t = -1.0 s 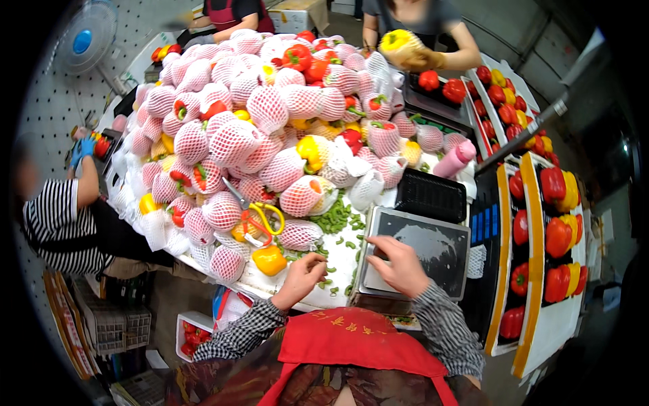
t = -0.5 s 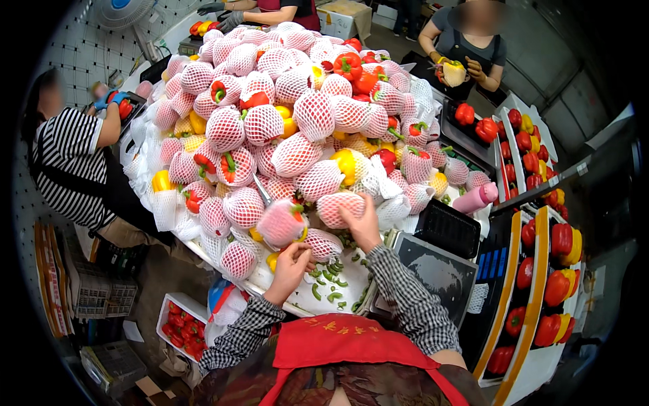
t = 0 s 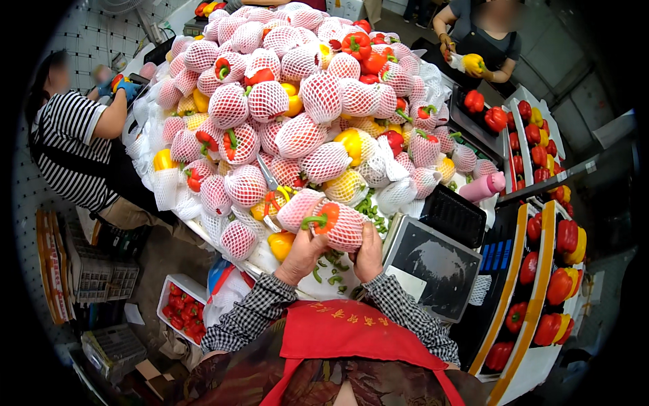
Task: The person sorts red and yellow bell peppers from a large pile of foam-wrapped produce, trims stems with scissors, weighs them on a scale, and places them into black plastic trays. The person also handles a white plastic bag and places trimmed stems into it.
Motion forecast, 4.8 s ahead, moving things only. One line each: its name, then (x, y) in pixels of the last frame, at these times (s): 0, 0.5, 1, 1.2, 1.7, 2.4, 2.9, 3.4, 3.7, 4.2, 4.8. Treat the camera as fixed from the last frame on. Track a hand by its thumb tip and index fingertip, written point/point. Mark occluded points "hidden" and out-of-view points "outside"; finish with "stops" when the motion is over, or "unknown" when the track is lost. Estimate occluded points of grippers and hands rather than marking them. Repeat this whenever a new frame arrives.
orange-red bell pepper: (336, 225) (288, 252) (297, 301) (291, 301) (267, 270) (246, 253) (274, 263) (412, 271) (441, 264) (433, 280) (433, 280)
red bell pepper: (301, 209) (301, 209) (297, 215) (296, 212) (370, 202) (369, 224) (369, 224) (369, 224) (369, 224) (373, 221) (358, 230)
scissors with orange and yellow handles: (275, 190) (275, 190) (275, 190) (275, 190) (275, 190) (304, 251) (322, 276) (459, 294) (452, 303) (434, 292) (424, 308)
white foam net sleeve: (344, 227) (369, 225) (405, 198) stops
white foam net sleeve: (299, 209) (299, 209) (296, 215) (295, 212) (370, 202) (372, 223) (372, 223) (372, 223) (372, 223) (374, 220) (348, 228)
left hand: (326, 234)/(321, 204) (265, 222)/(290, 213) (285, 297)/(311, 269) (276, 298)/(309, 272) (252, 262)/(281, 251) (242, 250)/(258, 235) (273, 254)/(284, 243) (401, 281)/(410, 247) (422, 276)/(441, 254) (366, 237)/(371, 201) (355, 255)/(349, 208)
right hand: (369, 221)/(354, 224) (398, 218)/(383, 211) (311, 233)/(309, 199) (307, 229)/(291, 200) (351, 210)/(361, 184) (306, 269)/(307, 235) (319, 290)/(324, 266) (440, 295)/(447, 281) (435, 302)/(444, 290) (417, 293)/(429, 282) (408, 303)/(429, 283)

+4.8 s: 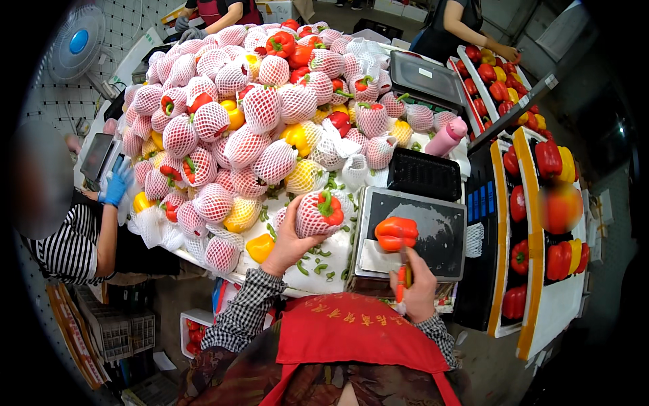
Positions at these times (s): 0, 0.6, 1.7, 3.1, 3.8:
red bell pepper: (320, 213) (314, 233) (344, 209) (398, 204) (398, 204)
scissors with orange and yellow handles: (404, 271) (354, 264) (408, 266) (438, 244) (467, 242)
white foam net sleeve: (314, 215) (308, 234) (331, 220) stops
left hand: (327, 238)/(308, 195) (311, 253)/(301, 213) (355, 224)/(335, 196) (314, 146)/(306, 123) (285, 122)/(295, 121)
right hand: (394, 272)/(407, 246) (360, 278)/(361, 253) (393, 276)/(395, 256) (424, 251)/(429, 242) (446, 250)/(455, 238)

